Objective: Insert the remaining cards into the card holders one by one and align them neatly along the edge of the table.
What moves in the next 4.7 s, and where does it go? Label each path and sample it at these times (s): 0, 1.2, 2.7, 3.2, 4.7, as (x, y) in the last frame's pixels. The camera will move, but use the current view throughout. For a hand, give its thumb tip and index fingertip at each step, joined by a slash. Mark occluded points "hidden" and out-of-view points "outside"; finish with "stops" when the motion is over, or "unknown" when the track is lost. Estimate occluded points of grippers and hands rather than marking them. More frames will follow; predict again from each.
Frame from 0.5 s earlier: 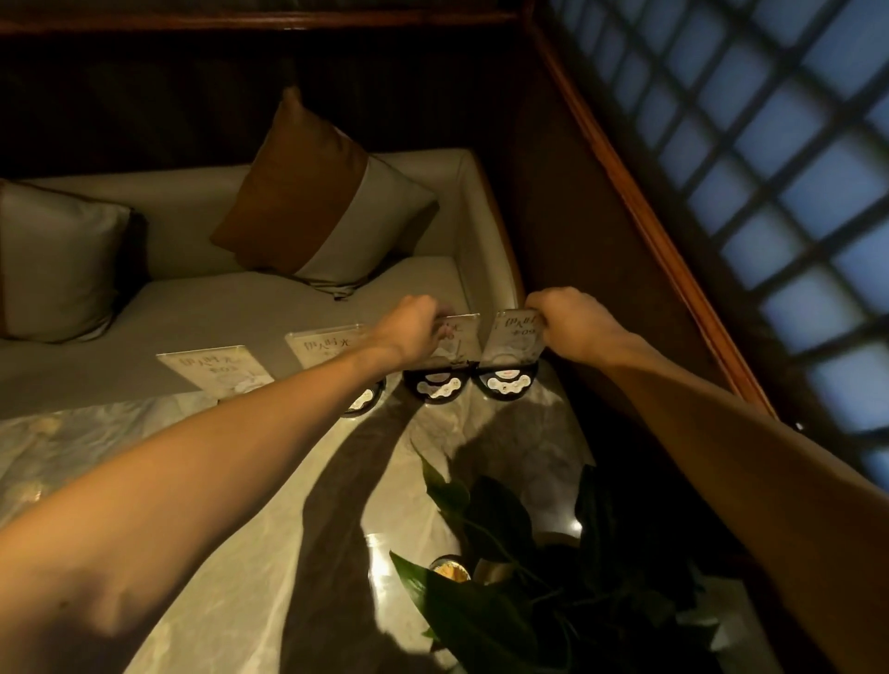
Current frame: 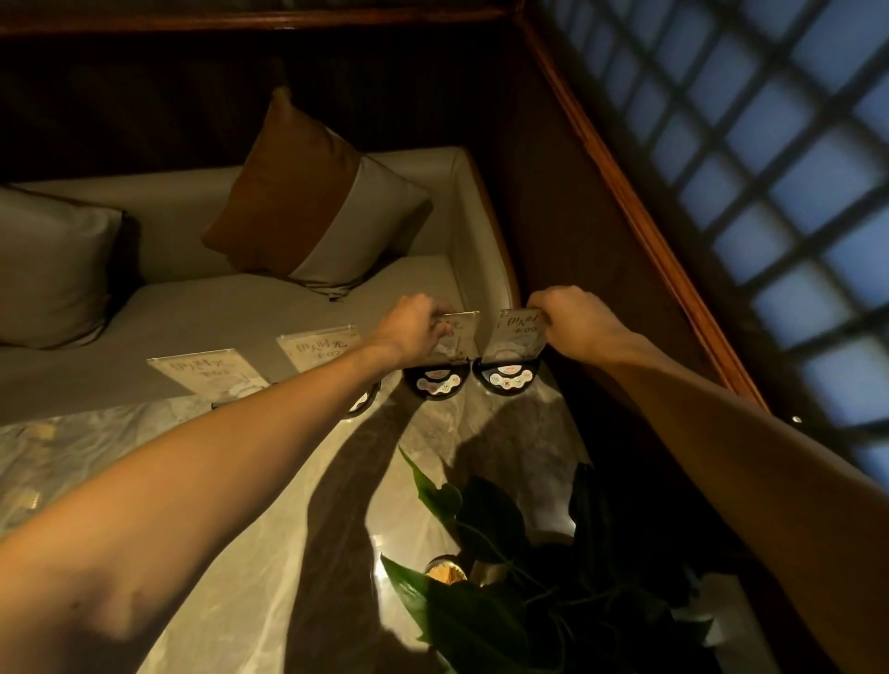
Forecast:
clear card holder with black base: (444, 354) (441, 352) (442, 353) (442, 353) (427, 361)
left hand: (446, 324)/(452, 319) (445, 322)/(450, 318) (447, 324)/(452, 322) (449, 323)/(455, 319) (428, 339)/(429, 293)
right hand: (541, 327)/(529, 317) (532, 307)/(519, 302) (534, 314)/(520, 306) (534, 314)/(520, 308) (509, 317)/(507, 266)

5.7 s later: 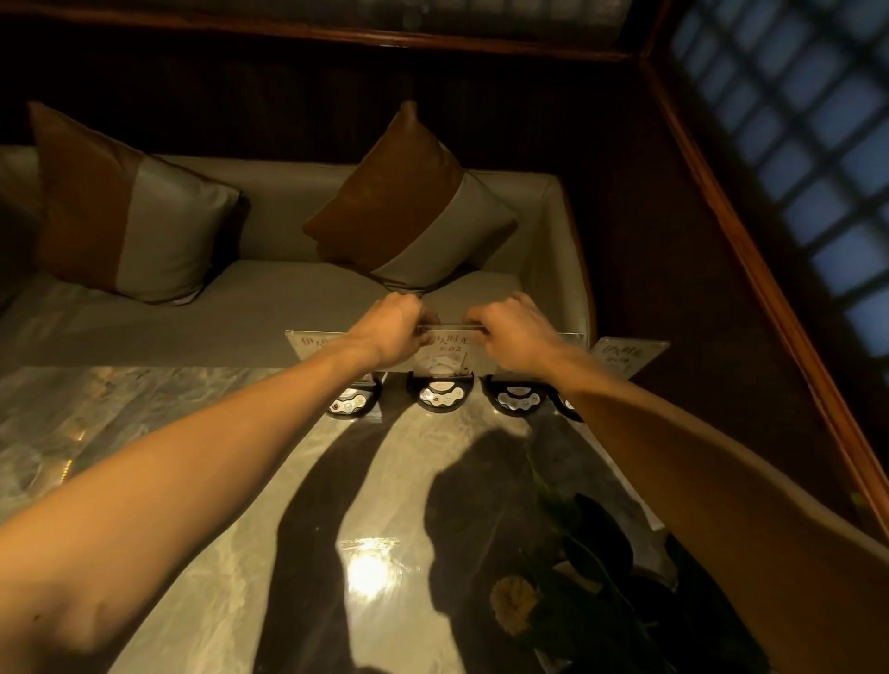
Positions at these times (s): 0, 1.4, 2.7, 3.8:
clear card holder with black base: (335, 367) (335, 367) (368, 371) (370, 367)
left hand: (433, 337)/(435, 333) (433, 345)/(442, 323) (345, 344)/(343, 345) (342, 341)/(343, 347)
right hand: (477, 332)/(464, 334) (494, 344)/(481, 328) (392, 335)/(390, 343) (398, 335)/(396, 339)

